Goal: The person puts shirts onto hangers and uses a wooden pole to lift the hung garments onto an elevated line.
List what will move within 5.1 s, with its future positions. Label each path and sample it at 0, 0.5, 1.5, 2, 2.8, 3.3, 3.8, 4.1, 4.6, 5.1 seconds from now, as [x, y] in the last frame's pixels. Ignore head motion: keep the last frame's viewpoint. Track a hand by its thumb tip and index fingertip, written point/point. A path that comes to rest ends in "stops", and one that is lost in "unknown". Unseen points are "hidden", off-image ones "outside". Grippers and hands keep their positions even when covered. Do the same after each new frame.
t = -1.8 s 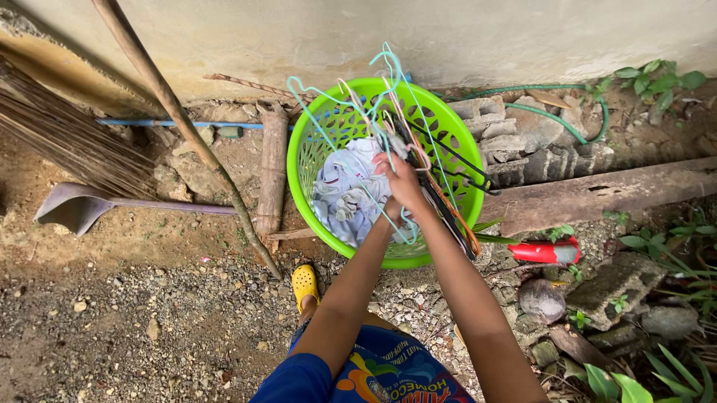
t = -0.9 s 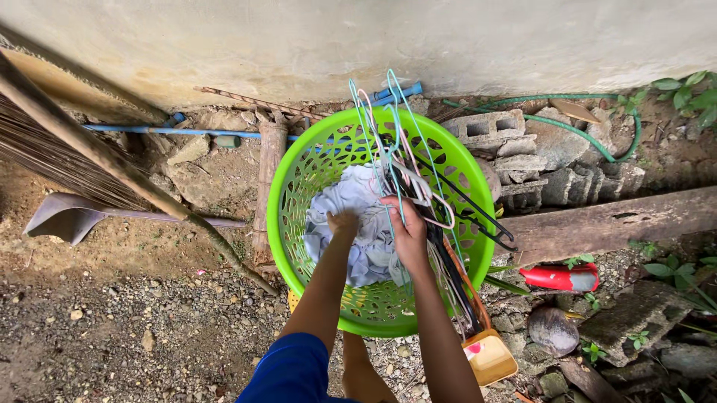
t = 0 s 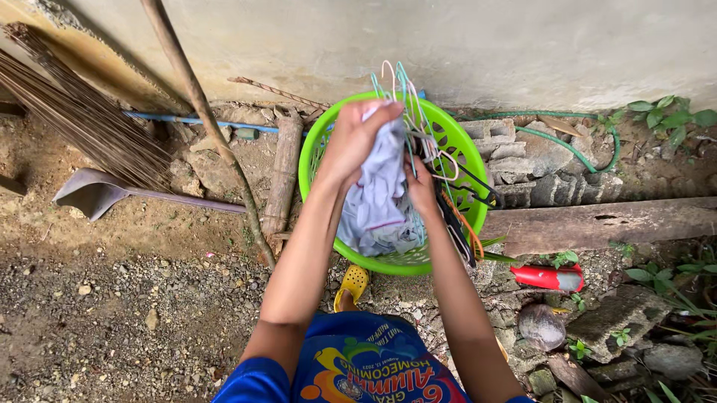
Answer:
white polo shirt with striped collar: [379, 179] [357, 208] [375, 180] [366, 187] [362, 208] [375, 187] [382, 185] [389, 190] [378, 190] [344, 191]
mint green wire hanger: [406, 129] [403, 144] [428, 122] [459, 173] [476, 79] [548, 72] [606, 51] [615, 111] [533, 140] [470, 157]
bunch of assorted hangers: [446, 196] [425, 309] stops
left hand: [398, 111]/[396, 126] [376, 175]/[392, 163] [364, 198]/[368, 195] [325, 124]/[342, 127] [358, 186]/[367, 156] [366, 161]/[356, 141] [335, 138]/[339, 114] [347, 155]/[340, 141] [357, 153]/[366, 162] [341, 143]/[346, 137]
right hand: [405, 167]/[401, 157] [380, 182]/[394, 164] [406, 141]/[405, 135] [423, 191]/[432, 193] [403, 163]/[439, 149] [429, 124]/[465, 123] [489, 140]/[518, 142] [482, 141]/[506, 142] [440, 155]/[479, 155] [431, 164]/[443, 163]

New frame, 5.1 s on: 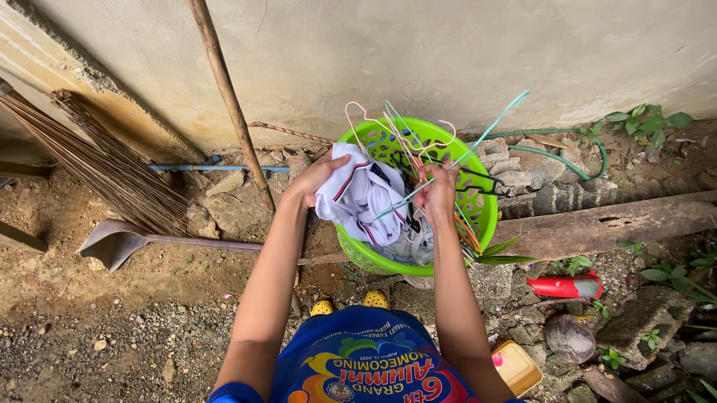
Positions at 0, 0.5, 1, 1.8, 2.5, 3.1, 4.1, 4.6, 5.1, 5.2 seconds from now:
white polo shirt with striped collar: [356, 196] [369, 192] [364, 183] [361, 176] [338, 192] [356, 176] [336, 175] [324, 189] [345, 189] [339, 193]
mint green wire hanger: [465, 157] [453, 197] [443, 177] [377, 113] [338, 160] [359, 126] [292, 121] [288, 148] [254, 150] [271, 153]
left hand: [349, 156]/[353, 152] [407, 162]/[413, 162] [388, 190]/[374, 143] [337, 120]/[334, 112] [276, 141]/[299, 122] [330, 144]/[331, 122] [263, 120]/[265, 105] [263, 150]/[262, 138] [227, 149]/[231, 137] [246, 149]/[247, 136]
right hand: [432, 166]/[442, 165] [358, 189]/[369, 181] [344, 177]/[355, 144] [427, 187]/[428, 175] [444, 184]/[441, 174] [347, 190]/[346, 168] [445, 175]/[426, 171] [392, 219]/[393, 208] [537, 209]/[567, 189] [522, 199]/[538, 192]

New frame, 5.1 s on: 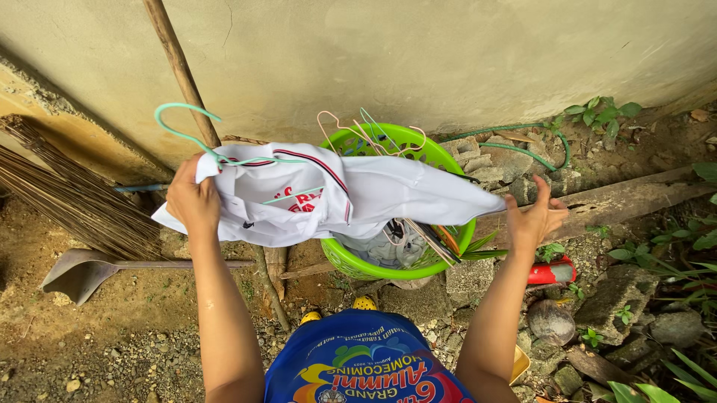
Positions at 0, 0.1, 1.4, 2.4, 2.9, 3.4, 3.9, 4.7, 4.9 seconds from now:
white polo shirt with striped collar: [325, 196] [320, 200] [351, 202] [355, 213] [350, 201] [364, 172] [353, 153] [203, 192] [174, 269]
mint green wire hanger: [230, 162] [247, 165] [364, 166] [360, 176] [387, 154] [375, 77] [366, 25] [202, 146] [144, 50]
left hand: [201, 163]/[205, 151] [221, 162]/[221, 149] [276, 154]/[275, 140] [293, 176]/[287, 171] [267, 166]/[260, 160] [312, 195]/[246, 175] [367, 200]/[331, 181] [260, 215]/[232, 188] [264, 309]/[223, 259]
right hand: [510, 202]/[536, 181] [496, 194]/[511, 186] [396, 181]/[395, 169] [392, 184]/[396, 175] [417, 163]/[424, 156] [417, 86]/[426, 84] [425, 30]/[439, 29] outside [230, 22]/[242, 14]

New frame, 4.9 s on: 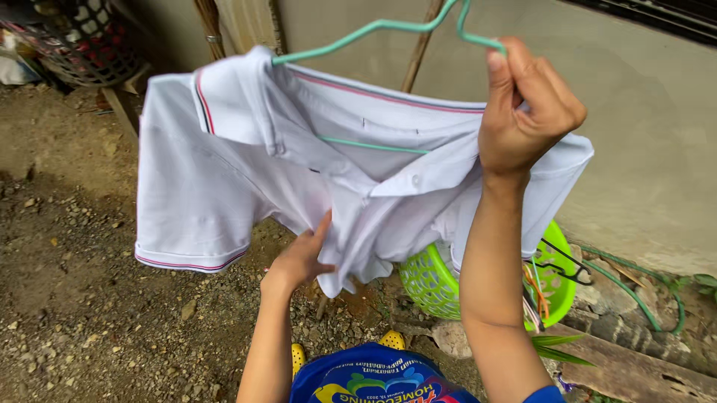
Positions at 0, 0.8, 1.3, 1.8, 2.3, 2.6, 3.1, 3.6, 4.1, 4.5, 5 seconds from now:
white polo shirt with striped collar: [342, 185] [242, 226] [227, 196] [210, 124] [190, 132] [169, 142] [170, 184] [154, 188] [158, 157] [152, 151] [130, 96]
mint green wire hanger: [426, 39] [303, 125] [243, 63] [225, 6] outside outside [185, 27] [150, 15] outside outside outside
long wooden pole: [419, 50] [419, 50] [419, 50] [419, 50] [350, 28] [374, 71] [361, 113] [333, 90] [363, 110] [327, 138] [306, 133]
left hand: [338, 266]/[332, 210] [191, 131]/[168, 147] [179, 93]/[159, 117] [189, 42]/[181, 70] [175, 40]/[168, 63] [160, 38]/[151, 63] [146, 63]/[136, 87] [115, 55]/[105, 81] [120, 26]/[111, 53] outside outside
right hand: [493, 44]/[501, 42] [359, 142]/[372, 144] [352, 102]/[356, 66] [418, 52]/[451, 54] [363, 35]/[367, 48] [388, 73]/[390, 88] [380, 191]/[359, 198] [366, 167]/[359, 195] [386, 262]/[388, 253] [371, 271]/[363, 269] [367, 284]/[360, 287]

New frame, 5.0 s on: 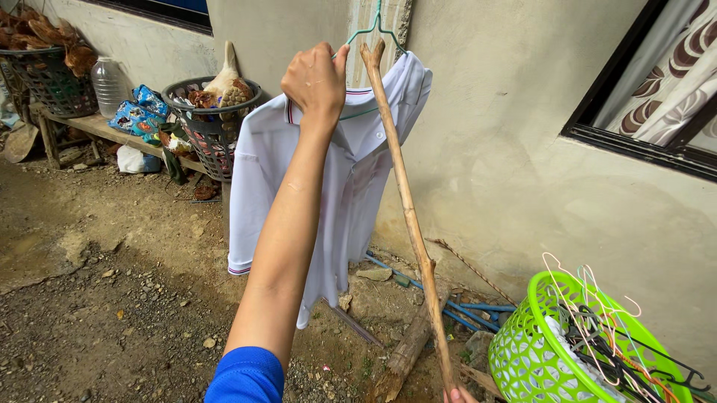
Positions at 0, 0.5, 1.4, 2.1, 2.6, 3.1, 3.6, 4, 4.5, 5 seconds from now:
white polo shirt with striped collar: [325, 185] [330, 109] outside outside outside outside outside outside hidden hidden
mint green wire hanger: [375, 34] [356, 15] hidden hidden hidden hidden hidden hidden hidden hidden
long wooden pole: [411, 218] [424, 175] [435, 143] [438, 47] [456, 14] [463, 6] [474, 41] [486, 106] [468, 124] [482, 152]
left hand: [344, 49]/[326, 61] [389, 103]/[350, 70] [445, 11]/outside [439, 66]/[449, 90] [456, 34]/[464, 58] [463, 35]/[471, 51] [471, 69]/[476, 86] [482, 141]/[490, 142] [444, 184]/[444, 200] [461, 205]/[457, 185]
right hand: [456, 362]/[445, 365] [440, 301]/[431, 314] [428, 218]/[415, 225] outside outside outside outside [507, 24]/[501, 42] [459, 118]/[471, 122] [478, 140]/[489, 140]

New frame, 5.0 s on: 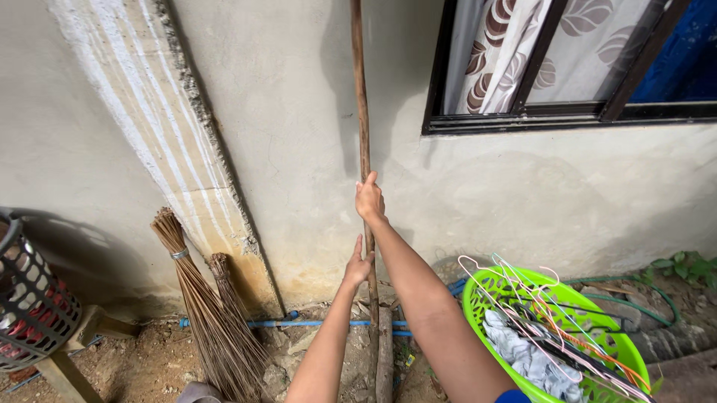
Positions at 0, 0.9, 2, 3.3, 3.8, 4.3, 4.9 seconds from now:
long wooden pole: [366, 190] [354, 289] stops
pale pink wire hanger: [527, 308] [519, 292] [523, 275] [510, 249] [507, 234] stops
crumpled white garment: [510, 341] [510, 341] [510, 341] [487, 327] [534, 286] [542, 317] [546, 316]
left hand: [374, 253]/[359, 232] [480, 316]/[476, 311] [492, 299]/[505, 305] [493, 344]/[487, 334] [508, 274]/[501, 269] [519, 307]/[511, 308] [507, 317]/[502, 310]
right hand: [358, 183]/[368, 178] [542, 324]/[536, 321] [542, 336]/[541, 336] [540, 297]/[533, 299] [537, 289]/[529, 289] [531, 293]/[518, 296] [533, 277]/[526, 280]

